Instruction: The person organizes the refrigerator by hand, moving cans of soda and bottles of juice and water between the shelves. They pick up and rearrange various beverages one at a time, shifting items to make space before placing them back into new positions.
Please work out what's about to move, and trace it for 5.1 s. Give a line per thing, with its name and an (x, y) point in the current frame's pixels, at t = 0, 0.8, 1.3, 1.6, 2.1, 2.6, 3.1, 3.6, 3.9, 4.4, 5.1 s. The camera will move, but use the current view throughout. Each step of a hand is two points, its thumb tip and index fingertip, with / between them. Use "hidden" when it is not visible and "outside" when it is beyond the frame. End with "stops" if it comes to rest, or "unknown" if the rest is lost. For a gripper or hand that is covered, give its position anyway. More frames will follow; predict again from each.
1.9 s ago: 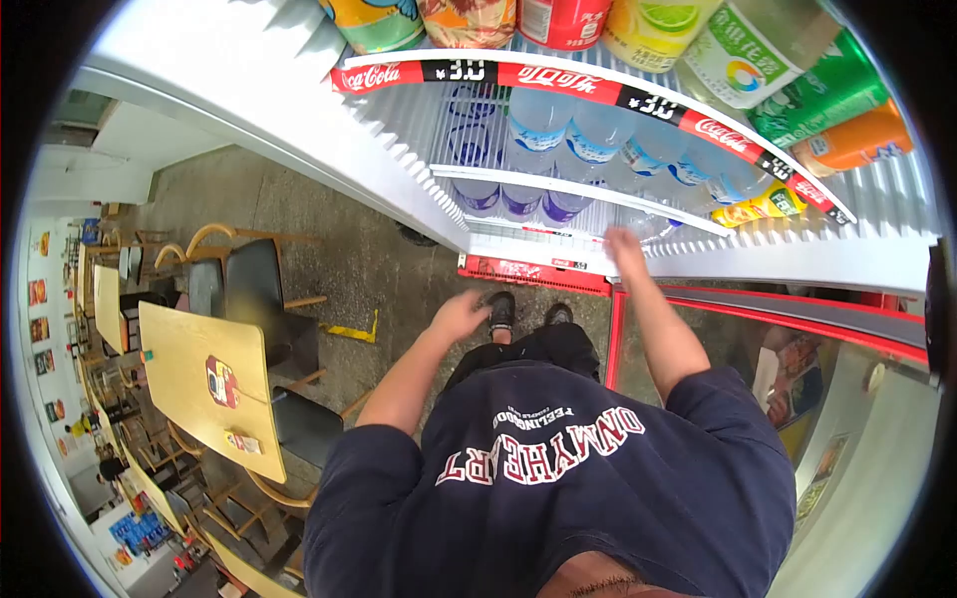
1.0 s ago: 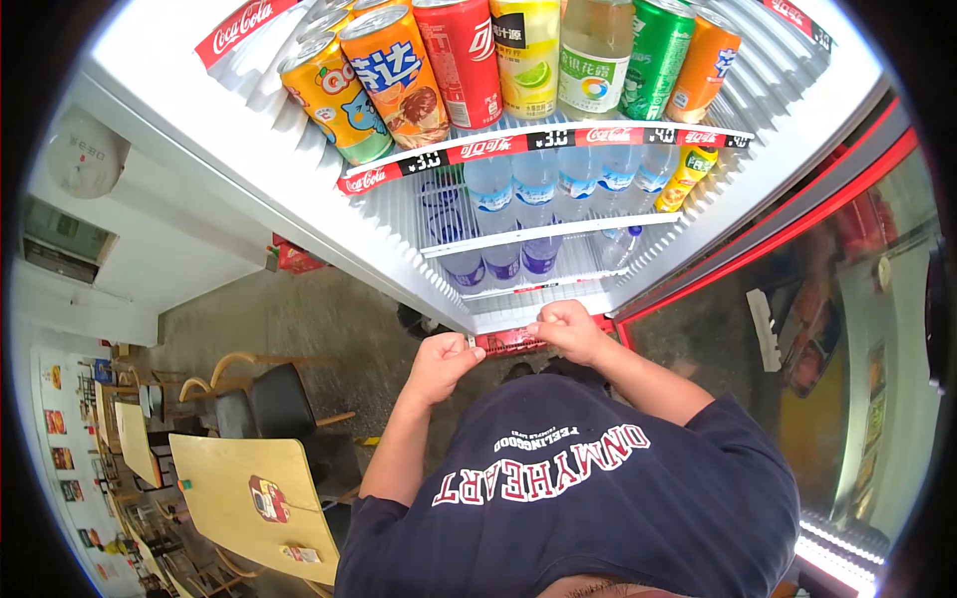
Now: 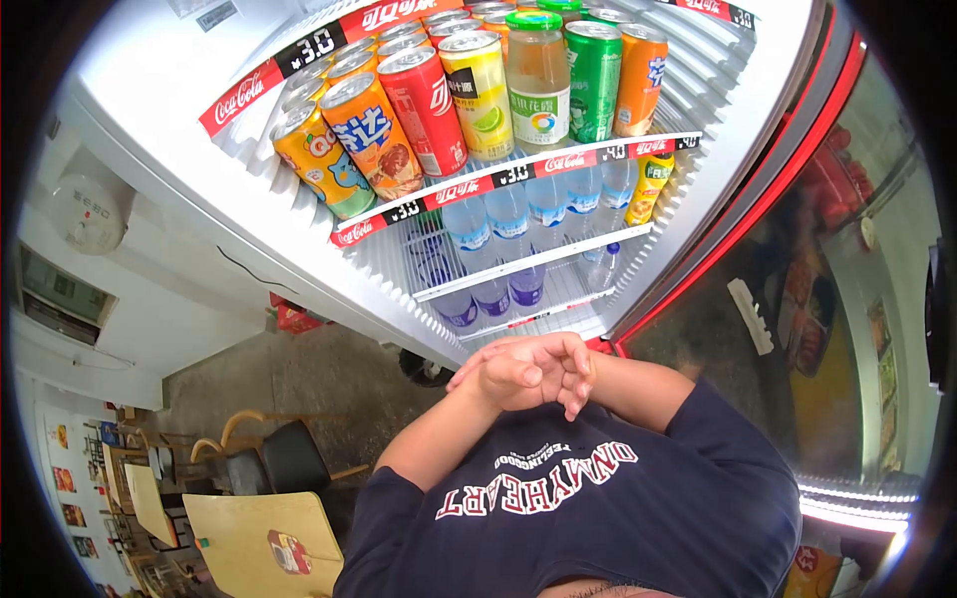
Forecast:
left hand: (523, 379)/(584, 366) (580, 339)/(551, 365) (614, 355)/(584, 375) (609, 348)/(580, 370) (615, 357)/(581, 372) (653, 375)/(609, 382) (652, 384)/(605, 385) (652, 392)/(606, 390) (657, 393)/(610, 389) (646, 409)/(600, 391) (644, 414)/(600, 394)
right hand: (493, 365)/(482, 392) (531, 321)/(521, 338) (549, 310)/(532, 348) (566, 300)/(545, 337) (578, 297)/(555, 335) (595, 304)/(576, 343) (598, 304)/(580, 346) (600, 305)/(579, 343) (609, 304)/(582, 333) (620, 306)/(582, 326) (602, 307)/(575, 331)

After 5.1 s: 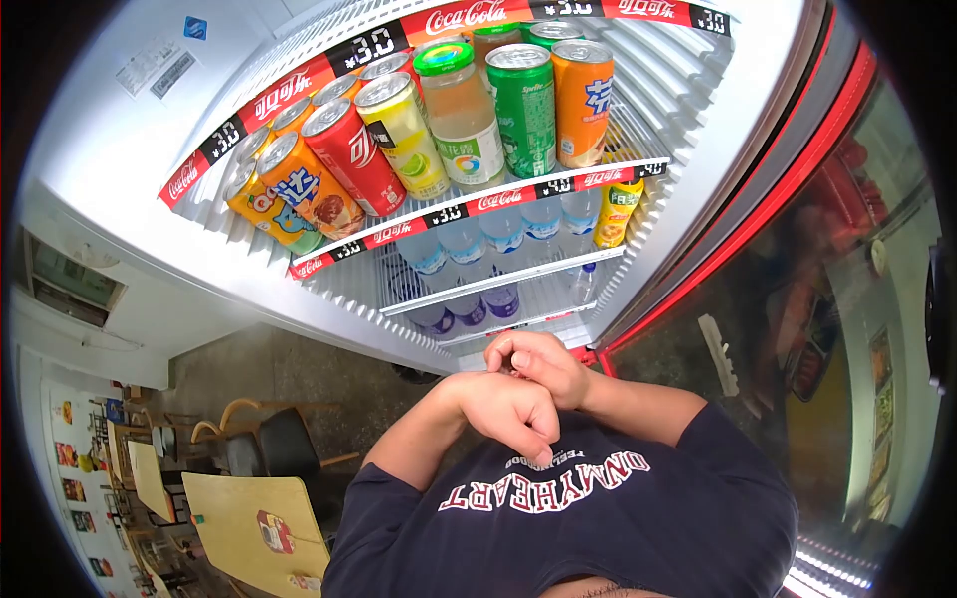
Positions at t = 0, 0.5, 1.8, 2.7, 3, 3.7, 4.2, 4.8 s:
left hand: (547, 464)/(507, 437) (547, 445)/(527, 457) (505, 422)/(481, 422) (500, 412)/(479, 420) (500, 417)/(477, 420) (503, 423)/(478, 427) (513, 423)/(487, 426) (506, 424)/(482, 431)
right hand: (514, 356)/(495, 373) (509, 378)/(500, 379) (486, 370)/(480, 373) (469, 366)/(459, 382) (475, 363)/(463, 375) (477, 367)/(470, 376) (478, 363)/(469, 380) (479, 361)/(477, 380)

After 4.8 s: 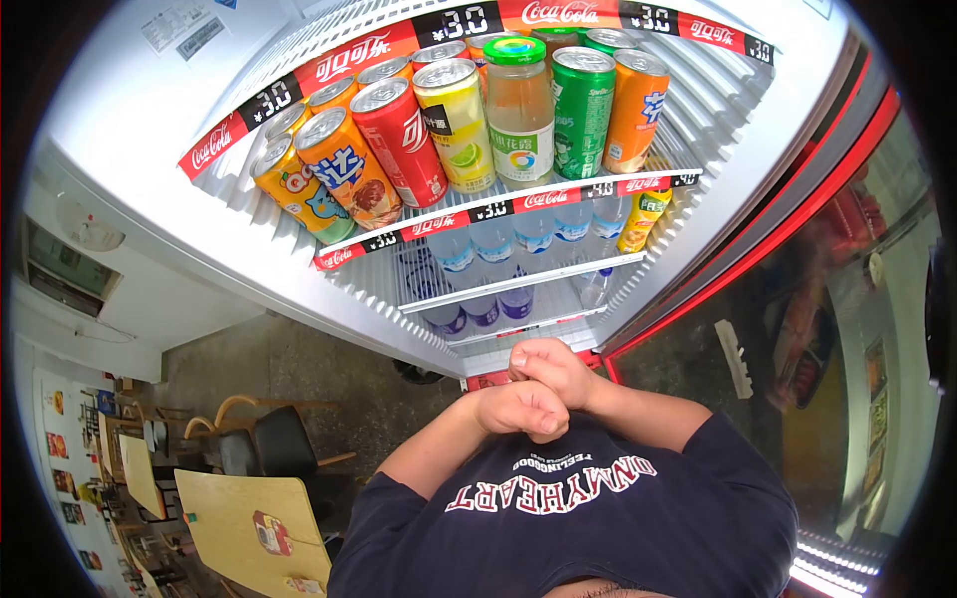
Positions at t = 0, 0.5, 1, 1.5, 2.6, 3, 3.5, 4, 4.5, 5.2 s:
left hand: (554, 424)/(522, 432) (549, 439)/(521, 434) (418, 249)/(420, 209) (431, 134)/(397, 70) (400, 124)/(397, 94) (399, 113)/(402, 75) (401, 135)/(409, 78) (403, 120)/(407, 86) (394, 139)/(404, 85) (398, 136)/(397, 87)
right hand: (515, 361)/(511, 380) (513, 365)/(519, 372) (658, 133)/(669, 112) (683, 80)/(650, 65) (681, 73)/(634, 70) (683, 73)/(632, 67) (677, 74)/(633, 69) (676, 71)/(625, 61) (684, 73)/(640, 65) (688, 82)/(649, 62)

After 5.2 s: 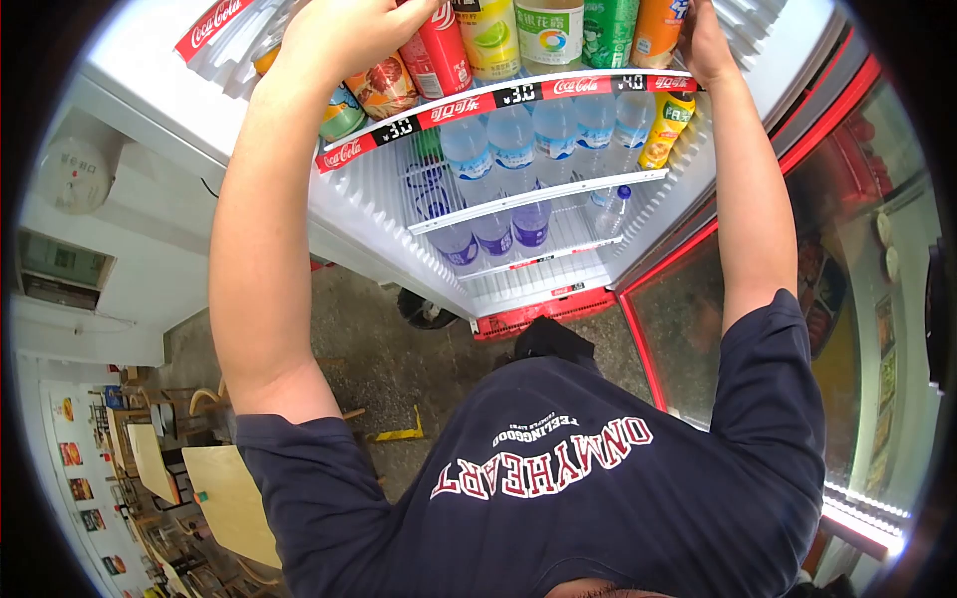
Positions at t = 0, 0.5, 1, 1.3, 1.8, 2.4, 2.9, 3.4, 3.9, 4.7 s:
left hand: (423, 3)/outside (440, 7)/outside (448, 9)/outside (446, 4)/outside (441, 7)/outside (441, 8)/outside (720, 533)/(682, 458) (720, 597)/(705, 484) (685, 590)/(694, 476) (682, 590)/(687, 466)
right hand: (703, 3)/outside outside outside outside (680, 0)/outside outside outside (702, 0)/outside (704, 4)/outside (711, 4)/outside

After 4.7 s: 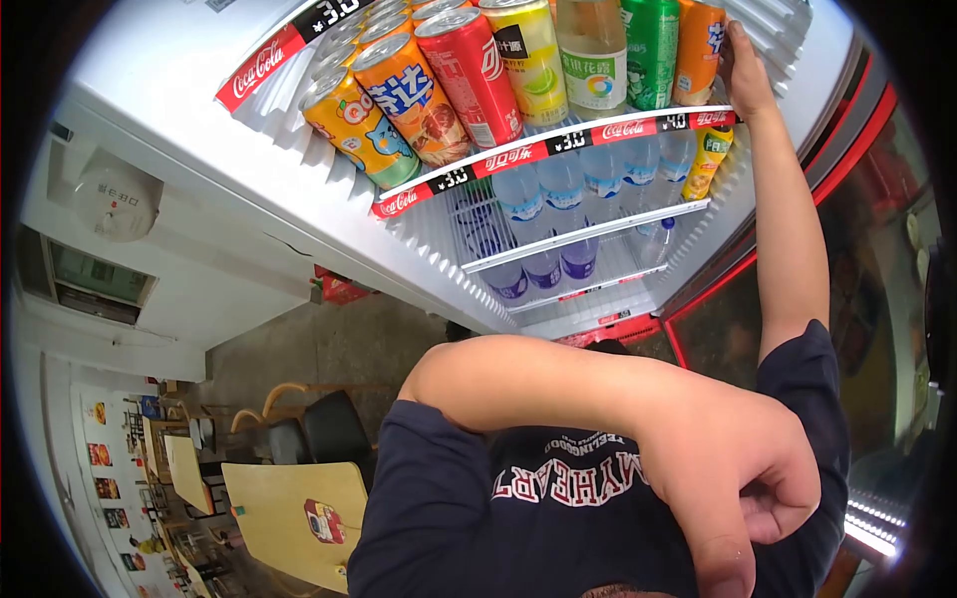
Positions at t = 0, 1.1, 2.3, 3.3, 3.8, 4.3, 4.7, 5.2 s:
orange Fanta can: (700, 49) (701, 53) (692, 46) (703, 45) (711, 40) (718, 36) (719, 31) (716, 28)
left hand: outside/(722, 511) (783, 547)/(765, 450) (681, 279)/(656, 275) outside outside outside outside outside
right hand: (740, 28)/(714, 17) (746, 31)/(705, 17) (697, 50)/(696, 12) (708, 52)/(708, 15) (696, 46)/(724, 0) (704, 37)/(739, 5) (714, 59)/(736, 23) (720, 46)/outside

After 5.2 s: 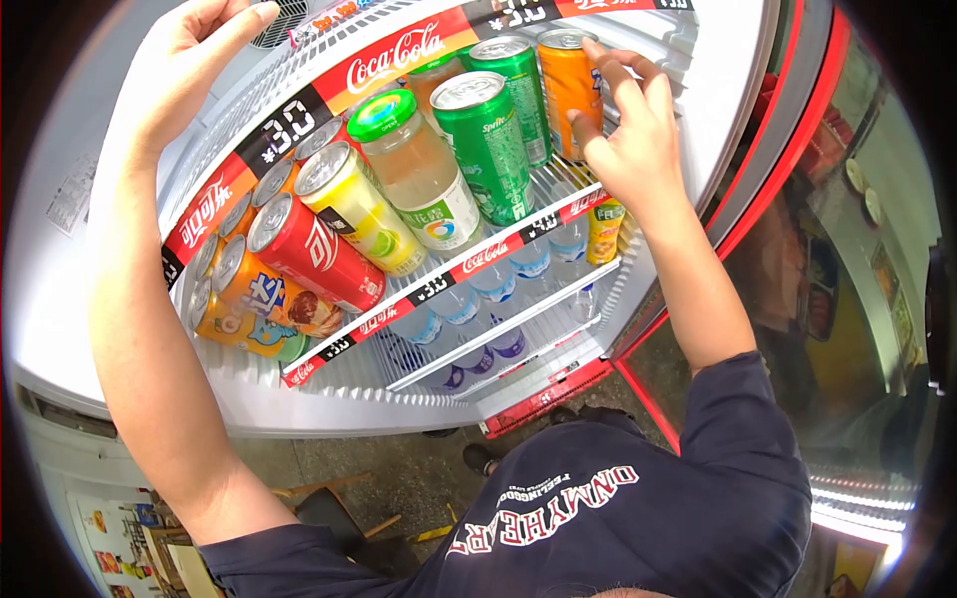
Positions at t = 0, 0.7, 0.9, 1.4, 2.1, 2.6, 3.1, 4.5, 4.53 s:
orange Fanta can: (573, 93) (549, 72) (547, 69) (529, 48) (559, 74) (598, 109) (578, 87) (603, 85) (604, 89)
green Sprite can: (484, 147) (484, 147) (484, 147) (484, 147) (484, 147) (484, 147) (479, 89) (540, 108) (538, 107)
left hand: (254, 21)/(217, 52) (269, 19)/(235, 57) (269, 19)/(233, 59) (265, 18)/(227, 59) (260, 20)/(229, 55) (247, 22)/(229, 23) (505, 166)/(492, 75) (552, 147)/(530, 73) (553, 150)/(530, 70)
right hand: (583, 112)/(588, 45) (568, 78)/(564, 23) (560, 71)/(548, 28) (529, 51)/(530, 30) (555, 95)/(554, 34) (607, 132)/(620, 72) (561, 64)/(576, 26) (575, 90)/(625, 69) (580, 96)/(630, 73)

